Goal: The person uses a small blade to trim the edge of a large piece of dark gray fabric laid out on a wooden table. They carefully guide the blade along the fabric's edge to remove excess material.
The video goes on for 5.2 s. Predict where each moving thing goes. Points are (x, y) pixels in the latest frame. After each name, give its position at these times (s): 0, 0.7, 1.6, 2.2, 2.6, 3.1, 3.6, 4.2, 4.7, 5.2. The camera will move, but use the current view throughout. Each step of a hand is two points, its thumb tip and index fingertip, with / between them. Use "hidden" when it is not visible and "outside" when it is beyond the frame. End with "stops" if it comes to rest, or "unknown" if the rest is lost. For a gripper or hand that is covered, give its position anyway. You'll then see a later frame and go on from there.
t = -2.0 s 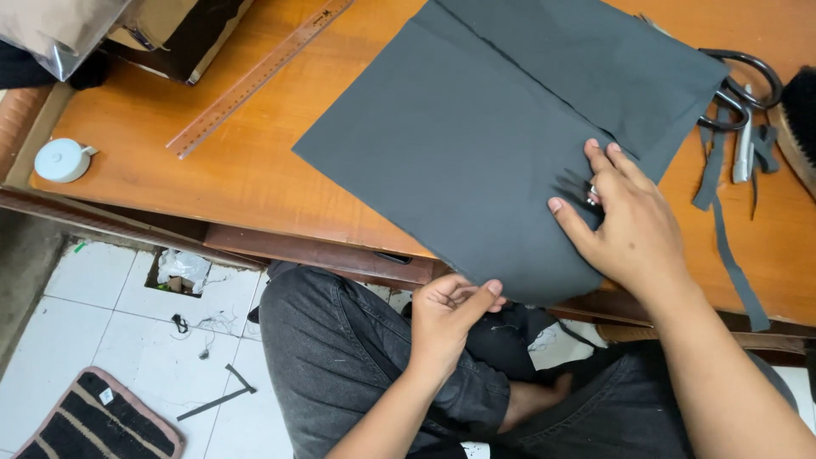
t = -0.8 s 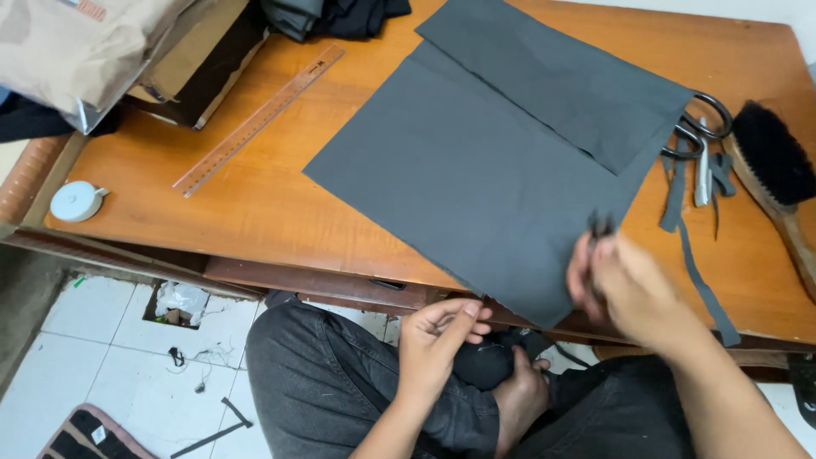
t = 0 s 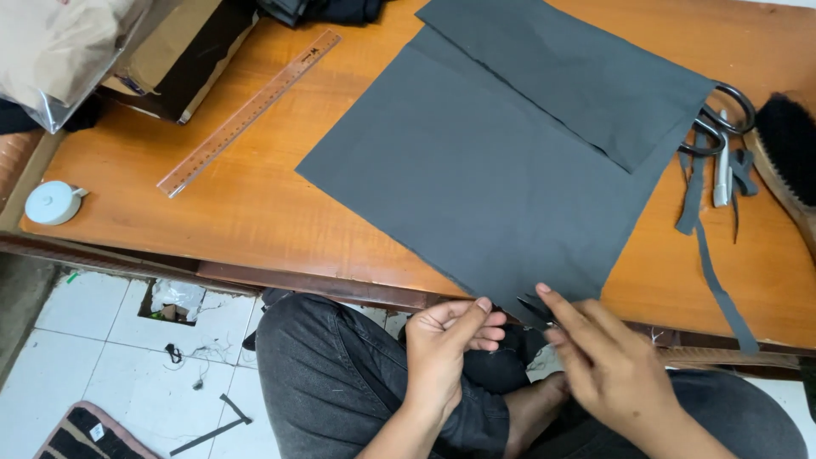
small black and white thread snips: (543, 315) (509, 325) (499, 322) (497, 323) (495, 324) (495, 325) (500, 332) (492, 323) (488, 321) (483, 322)
left hand: (487, 301)/(494, 309) (480, 315)/(485, 319) (483, 320)/(491, 324) (484, 322)/(491, 327) (482, 323)/(491, 329) (485, 324)/(492, 329) (451, 328)/(465, 311) (469, 314)/(470, 317) stops
right hand: (554, 336)/(543, 287) (520, 335)/(517, 316) (513, 330)/(507, 313) (513, 332)/(505, 314) (512, 333)/(503, 317) (513, 338)/(504, 318) (517, 345)/(514, 327) (505, 337)/(502, 319) (503, 334)/(497, 314) (493, 333)/(491, 315)

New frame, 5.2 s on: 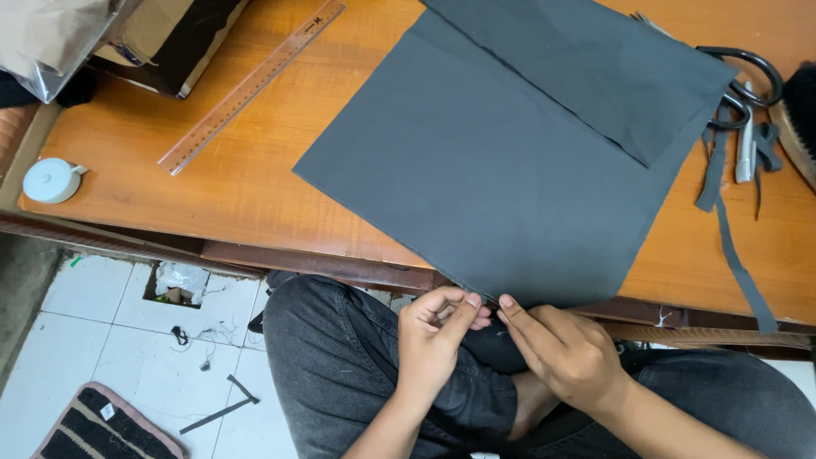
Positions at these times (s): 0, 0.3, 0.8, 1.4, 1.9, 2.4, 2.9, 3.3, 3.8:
left hand: (477, 298)/(481, 303) (480, 299)/(482, 301) (478, 301)/(485, 305) (482, 305)/(488, 303) (483, 305)/(489, 305) (484, 304)/(491, 308) (483, 305)/(492, 311) stops

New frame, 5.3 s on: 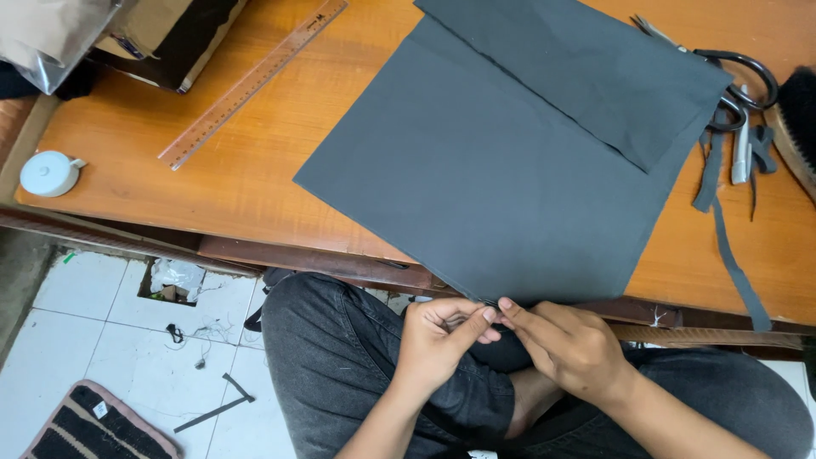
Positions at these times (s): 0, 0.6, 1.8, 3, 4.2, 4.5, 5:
large dark gray fabric: (519, 138) (522, 145) (559, 131) (525, 155) (507, 152) (500, 149) (503, 141)
small black and white thread snips: (495, 305) (642, 247) (681, 232) (521, 212) (491, 211) stops
left hand: (492, 313)/(497, 316) (499, 325)/(493, 316) (365, 252)/(378, 254) (459, 315)/(448, 293) (412, 274)/(418, 267) (439, 299)/(432, 330) (439, 332)/(460, 334)
right hand: (515, 322)/(505, 300) (616, 242)/(634, 251) (667, 237)/(673, 254) (486, 222)/(517, 169) (457, 221)/(488, 150) (458, 220)/(497, 210) (460, 219)/(499, 214)

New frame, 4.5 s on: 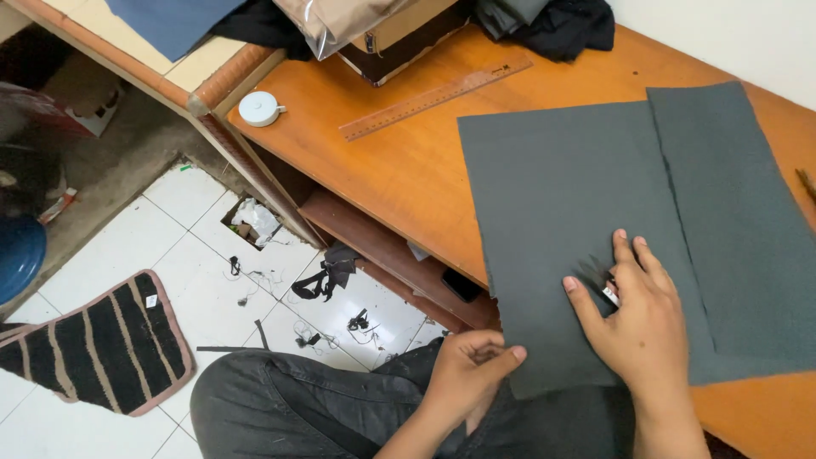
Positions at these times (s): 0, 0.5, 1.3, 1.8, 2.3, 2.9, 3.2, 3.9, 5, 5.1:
small black and white thread snips: (606, 287) (606, 289) (601, 288) (602, 295) (604, 296) (603, 297) (603, 296) (602, 295) (588, 435) (567, 455)
left hand: (524, 345)/(510, 370) (502, 375)/(519, 386) (494, 324)/(502, 335) (502, 339)/(505, 343) (490, 332)/(496, 334) (494, 332)/(502, 332) (487, 320)/(492, 324) (488, 307)/(492, 310) (526, 414)/(518, 399) (525, 419)/(520, 396)
right hand: (570, 285)/(607, 291) (573, 286)/(608, 296) (577, 287)/(611, 260) (580, 293)/(622, 246) (581, 294)/(622, 248) (580, 293)/(622, 248) (578, 294)/(608, 293) (577, 294)/(608, 302) (609, 414)/(569, 440) (576, 427)/outside

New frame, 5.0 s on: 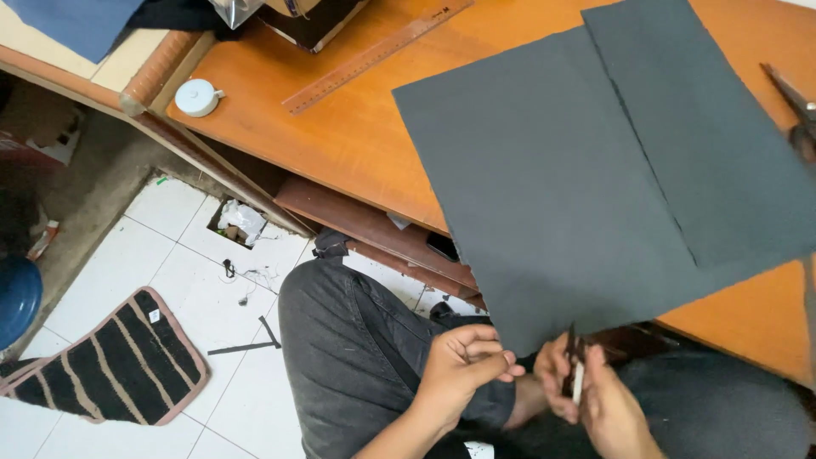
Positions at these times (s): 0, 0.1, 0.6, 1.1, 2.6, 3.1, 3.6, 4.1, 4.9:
small black and white thread snips: (575, 366) (559, 389) (531, 399) (532, 398) (534, 387) (530, 384) stops
left hand: (512, 356)/(504, 344) (511, 361)/(505, 341) (470, 309)/(474, 299) (489, 305)/(482, 309) (514, 327)/(483, 347) (513, 328)/(480, 348) (511, 327)/(484, 348) (509, 326)/(504, 347) (512, 324)/(519, 342)
right hand: (593, 342)/(558, 374) (565, 361)/(546, 400) (529, 373)/(516, 411) (530, 372)/(526, 413) (536, 368)/(536, 413) (533, 365)/(536, 412) stops

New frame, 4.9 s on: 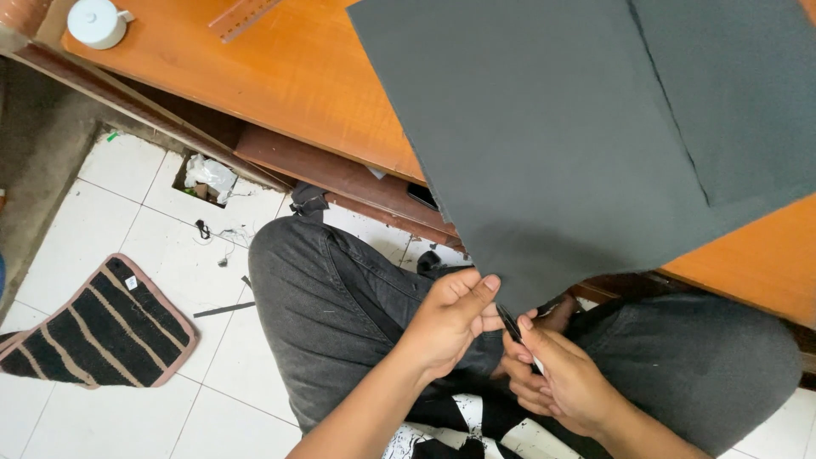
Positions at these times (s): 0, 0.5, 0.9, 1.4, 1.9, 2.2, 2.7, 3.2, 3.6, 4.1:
left hand: (499, 280)/(507, 298) (499, 279)/(510, 297) (498, 281)/(489, 304) (495, 280)/(499, 301) (496, 280)/(478, 305) (500, 279)/(474, 306) (504, 284)/(472, 310) (507, 291)/(480, 310) (508, 293)/(486, 315) (507, 293)/(485, 314)

